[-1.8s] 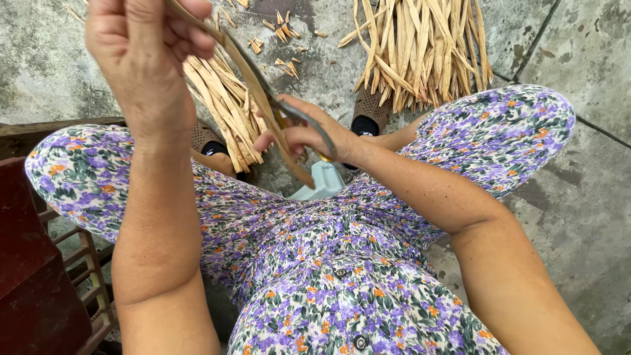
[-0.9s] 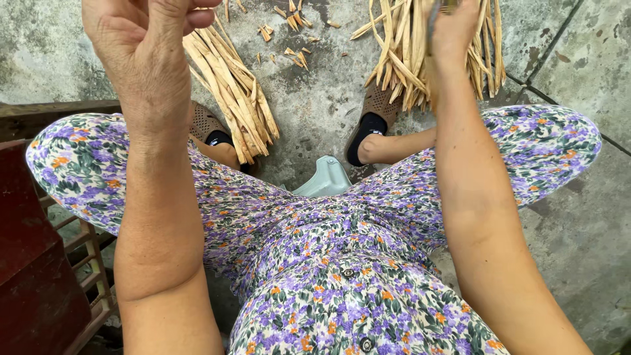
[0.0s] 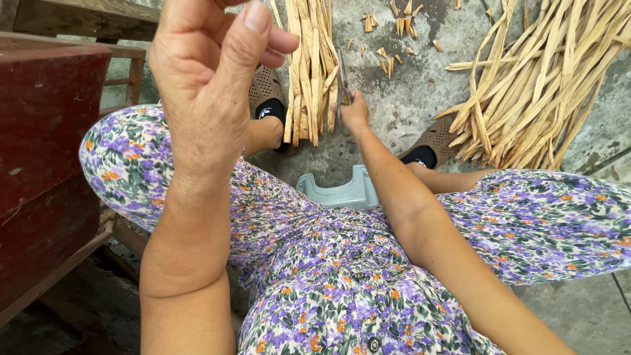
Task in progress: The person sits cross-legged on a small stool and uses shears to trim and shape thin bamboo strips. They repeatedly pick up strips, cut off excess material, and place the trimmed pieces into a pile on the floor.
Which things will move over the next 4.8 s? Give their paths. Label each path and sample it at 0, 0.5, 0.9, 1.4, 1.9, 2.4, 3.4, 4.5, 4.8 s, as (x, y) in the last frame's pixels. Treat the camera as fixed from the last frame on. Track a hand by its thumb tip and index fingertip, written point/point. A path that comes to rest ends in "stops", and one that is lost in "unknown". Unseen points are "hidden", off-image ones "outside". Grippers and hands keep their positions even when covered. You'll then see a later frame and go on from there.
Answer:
large metal shears: (345, 87) (353, 79) (445, 77) (477, 90) (467, 99) (446, 116) (449, 115) (484, 74) (533, 91)
dried tan strip: hidden (340, 80) (354, 48) (374, 154) (402, 142) (416, 136) (419, 140) (420, 111) (462, 56)
left hand: (257, 11)/(257, 1) (305, 25)/(305, 29) (417, 142)/(448, 127) (425, 87)/(420, 64) (409, 78)/(428, 27) (423, 93)/(411, 80) (426, 92)/(415, 90) (471, 209)/(473, 203) (433, 90)/(434, 83)
right hand: (331, 103)/(348, 92) (342, 97)/(354, 86) (423, 86)/(428, 65) (444, 90)/(458, 68) (413, 130)/(457, 75) (395, 157)/(459, 85) (400, 159)/(447, 97) (461, 95)/(442, 84) (455, 127)/(476, 87)

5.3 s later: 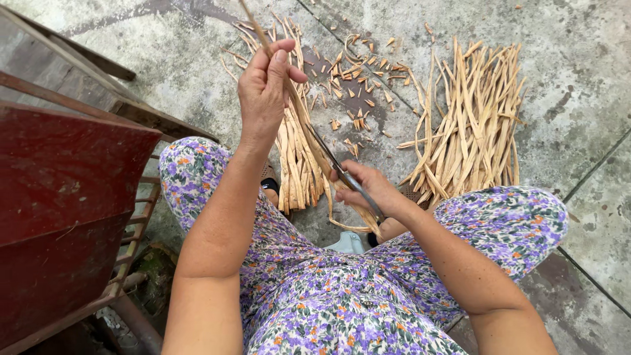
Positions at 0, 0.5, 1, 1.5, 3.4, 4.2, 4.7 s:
large metal shears: (344, 176) (402, 119) (404, 115) (405, 113) (354, 158) (328, 191) (412, 118)
dried tan strip: (299, 113) (339, 79) (354, 94) (354, 96) hidden hidden hidden
dried tan strip: (328, 195) (328, 195) (328, 195) (328, 195) (328, 195) (320, 119) (362, 121)
left hand: (285, 56)/(296, 46) (335, 106)/(339, 105) (350, 116)/(349, 118) (349, 116)/(346, 121) (294, 87)/(303, 92) (280, 71)/(286, 76) (345, 130)/(359, 89)
right hand: (335, 193)/(334, 175) (383, 143)/(395, 115) (385, 137)/(396, 115) (380, 136)/(396, 114) (354, 160)/(354, 154) (340, 197)/(334, 189) (387, 124)/(394, 111)

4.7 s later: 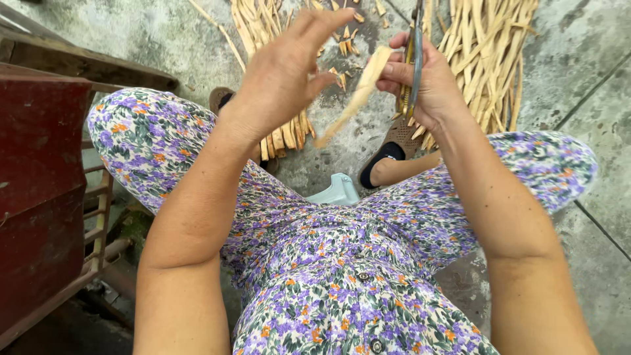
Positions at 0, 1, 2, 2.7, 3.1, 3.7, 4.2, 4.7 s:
large metal shears: (414, 54) (354, 78) (388, 67) (398, 67) (404, 71) (383, 74) (382, 73) (378, 72)
dried tan strip: (367, 84) (326, 82) (342, 49) (346, 47) (328, 79) (357, 91) stops
left hand: (332, 78)/(348, 19) (339, 35)/outside (351, 55)/(339, 33) (347, 60)/(343, 39) (339, 43)/(352, 36) (356, 63)/(354, 43) (354, 59)/(353, 49) (352, 56)/(356, 50)
right hand: (382, 64)/(390, 45) (337, 96)/(343, 83) (364, 104)/(375, 56) (375, 105)/(388, 57) (374, 101)/(385, 58) (351, 111)/(378, 56) (348, 114)/(379, 54) (349, 113)/(374, 65)

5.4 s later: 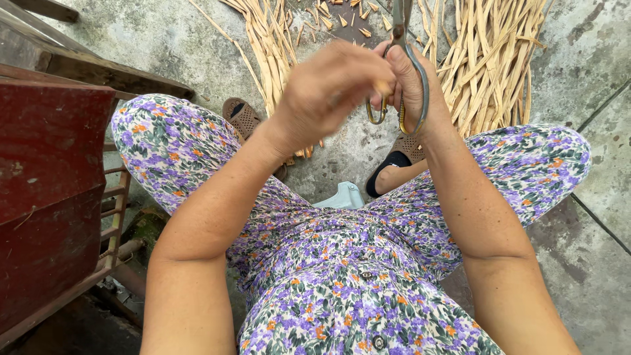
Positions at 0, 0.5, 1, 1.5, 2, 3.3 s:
large metal shears: (400, 44) (390, 69) (349, 141) (423, 67) (460, 36) (502, 76)
dried tan strip: (383, 89) (340, 51) (307, 77) (324, 26) (375, 40) hidden
left hand: (372, 87)/(381, 76) (329, 39)/(320, 23) (291, 19)/(303, 9) (316, 46)/(326, 42) (329, 79)/(338, 76) (265, 11)/(272, 18)
right hand: (390, 50)/(378, 53) (356, 108)/(366, 81) (342, 162)/(342, 145) (398, 87)/(409, 62) (429, 66)/(448, 29) (491, 81)/(512, 73)

